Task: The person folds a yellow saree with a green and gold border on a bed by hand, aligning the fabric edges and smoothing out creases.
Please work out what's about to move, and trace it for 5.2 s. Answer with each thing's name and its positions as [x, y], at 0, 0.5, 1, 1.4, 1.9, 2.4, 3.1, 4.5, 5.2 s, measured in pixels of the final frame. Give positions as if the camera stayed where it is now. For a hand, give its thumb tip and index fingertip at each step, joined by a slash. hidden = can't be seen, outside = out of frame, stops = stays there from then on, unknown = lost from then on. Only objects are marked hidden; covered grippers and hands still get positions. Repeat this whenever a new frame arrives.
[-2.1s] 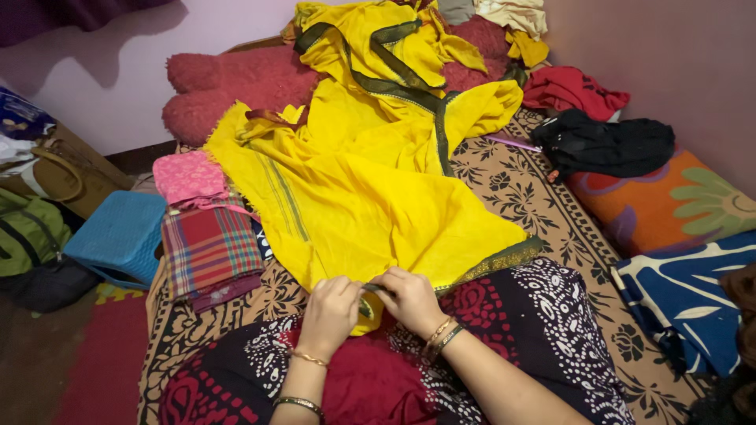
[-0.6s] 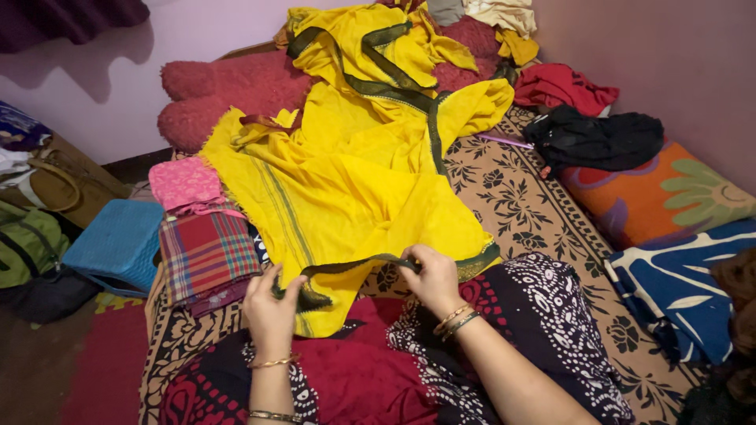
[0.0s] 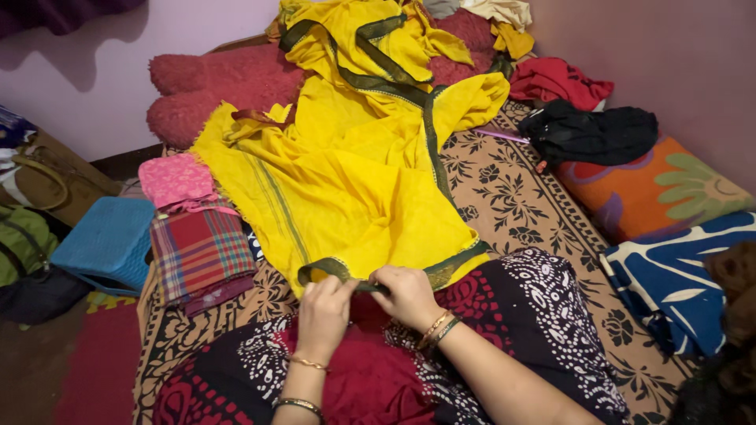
left hand: [348, 292]/[356, 280] [277, 283]/[281, 269] [257, 286]/[251, 266] [364, 296]/[365, 268] [320, 285]/[321, 278] [238, 288]/[233, 275] [358, 299]/[362, 283] [363, 299]/[363, 274] [320, 293]/[326, 281]
right hand: [372, 293]/[375, 283] [382, 274]/[395, 267] [389, 267]/[399, 261] [372, 293]/[372, 286] [376, 287]/[381, 281] [402, 270]/[398, 259] [374, 302]/[375, 294] [382, 301]/[382, 291] [404, 278]/[398, 268]

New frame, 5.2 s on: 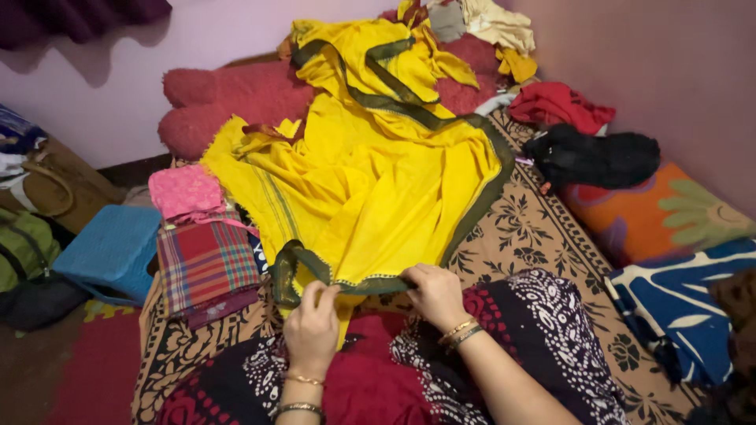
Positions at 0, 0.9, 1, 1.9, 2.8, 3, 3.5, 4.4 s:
yellow saree with green and gold border: [364, 175] [355, 173] [354, 173] [349, 171] [337, 172] stops
left hand: [327, 300]/[333, 287] [338, 299]/[324, 279] [366, 308]/[354, 284] [336, 301]/[342, 288] [317, 297]/[300, 270] [372, 310]/[355, 278] [378, 321]/[370, 279] [350, 306]/[359, 290]
right hand: [410, 287]/[405, 277] [406, 283]/[405, 275] [399, 291]/[394, 281] [403, 281]/[401, 272] [412, 269]/[408, 258] [395, 284]/[388, 274] [377, 296]/[373, 289] [403, 266]/[402, 258]

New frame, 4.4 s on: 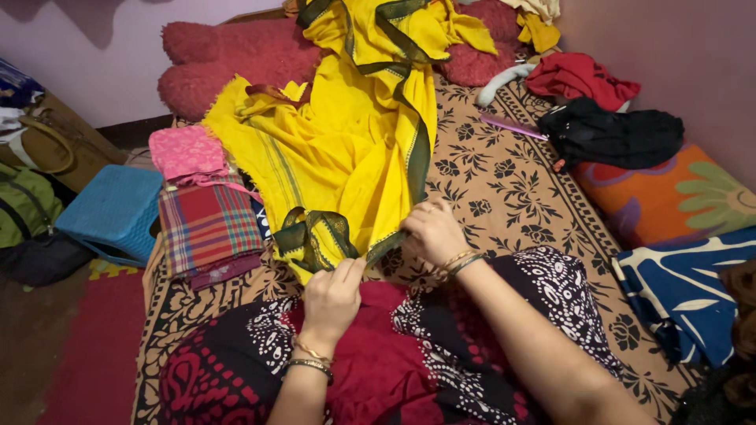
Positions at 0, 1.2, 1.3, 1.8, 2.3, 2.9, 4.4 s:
yellow saree with green and gold border: [343, 139] [346, 135] [346, 132] [352, 131] [350, 132] [350, 132] [359, 125]
left hand: [353, 275]/[362, 260] [377, 280]/[373, 251] [383, 290]/[373, 253] [383, 292]/[376, 264] [373, 281]/[379, 266] [368, 290]/[378, 281] [353, 270]/[359, 248]
right hand: [407, 238]/[407, 230] [387, 272]/[381, 260] [389, 270]/[381, 260] [390, 276]/[382, 266] [400, 259]/[387, 253] [430, 205]/[424, 194] [366, 276]/[376, 265]

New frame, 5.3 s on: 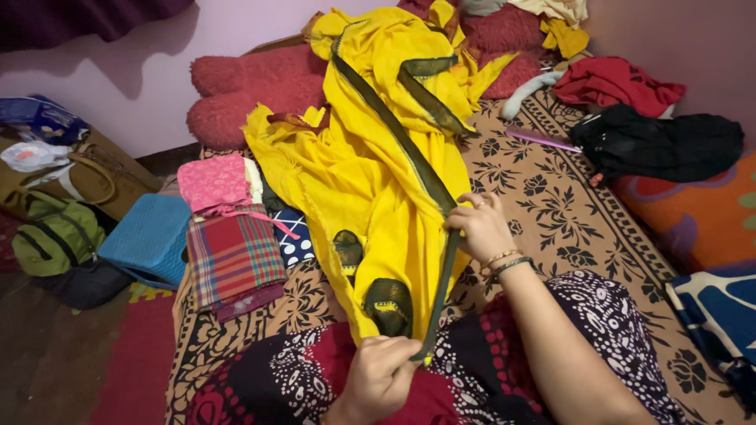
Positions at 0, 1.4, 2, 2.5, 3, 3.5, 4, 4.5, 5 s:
yellow saree with green and gold border: [380, 163] [381, 174] stops
left hand: [411, 357]/[419, 350] [376, 276]/[383, 274] [378, 295]/[379, 292] [423, 312]/[424, 304] [460, 349]/[458, 347] [455, 356]/[452, 354] [409, 298]/[383, 271] [411, 308]/[414, 309] [448, 354]/[436, 356]
right hand: [456, 235]/[448, 228] [393, 314]/[378, 302] [390, 329]/[377, 320] [396, 271]/[406, 244] [425, 232]/[418, 223] [459, 192]/[452, 181] [406, 263]/[383, 244] [405, 249]/[398, 221] [457, 195]/[458, 166]

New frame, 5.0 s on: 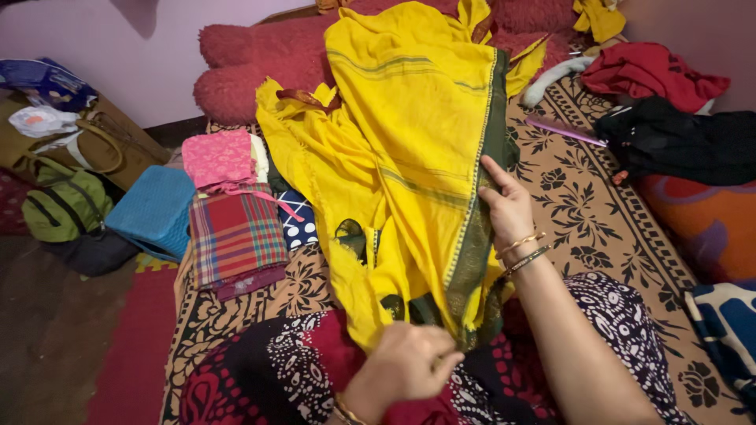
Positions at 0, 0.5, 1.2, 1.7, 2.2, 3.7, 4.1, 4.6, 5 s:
yellow saree with green and gold border: [396, 165] [385, 168] [385, 173] [391, 183] [406, 185] [384, 183] [359, 144] [364, 147] [389, 134]
left hand: [458, 359]/[445, 359] [344, 247]/[353, 246] [382, 273]/[384, 267] [152, 266]/[191, 257] [107, 307]/[158, 310] [288, 302]/[294, 293] [199, 311]/[193, 309] [376, 282]/[341, 245] [378, 255]/[376, 256]
right hand: [479, 189]/[482, 157] [403, 279]/[373, 247] [393, 254]/[383, 234] [540, 173]/[546, 154] [633, 180]/[651, 155] [445, 278]/[439, 275] [440, 87]/[436, 69] [557, 67]/[560, 48] [670, 103]/[651, 74]

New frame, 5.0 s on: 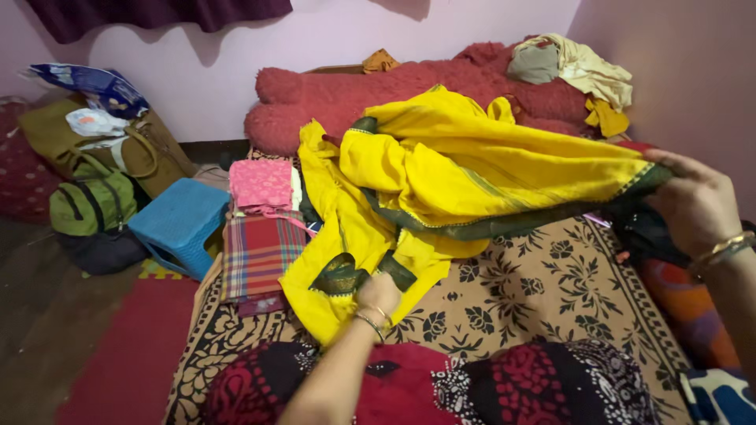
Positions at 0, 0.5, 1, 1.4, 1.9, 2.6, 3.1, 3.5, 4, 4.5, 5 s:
yellow saree with green and gold border: [425, 177] [422, 182] [413, 194] [418, 202] [424, 206] [425, 199] [427, 198] [423, 197] [431, 201] stops
left hand: [393, 285]/[390, 285] [317, 182]/[318, 179] [423, 333]/[407, 285] [419, 333]/[428, 315] [348, 331]/[358, 316] [447, 361]/[433, 321] [433, 342]/[431, 333] [429, 348]/[417, 318] [429, 355]/[437, 347] [340, 313]/[337, 300] [435, 335]/[427, 307]
right hand: [664, 186]/[650, 161] [609, 222]/[603, 213] [492, 277]/[498, 277] [440, 332]/[436, 322] [522, 270]/[529, 267] [444, 334]/[444, 318] [441, 325]/[438, 310] [437, 332]/[433, 318] [502, 274]/[509, 269] [551, 265]/[551, 253] [447, 333]/[440, 315]

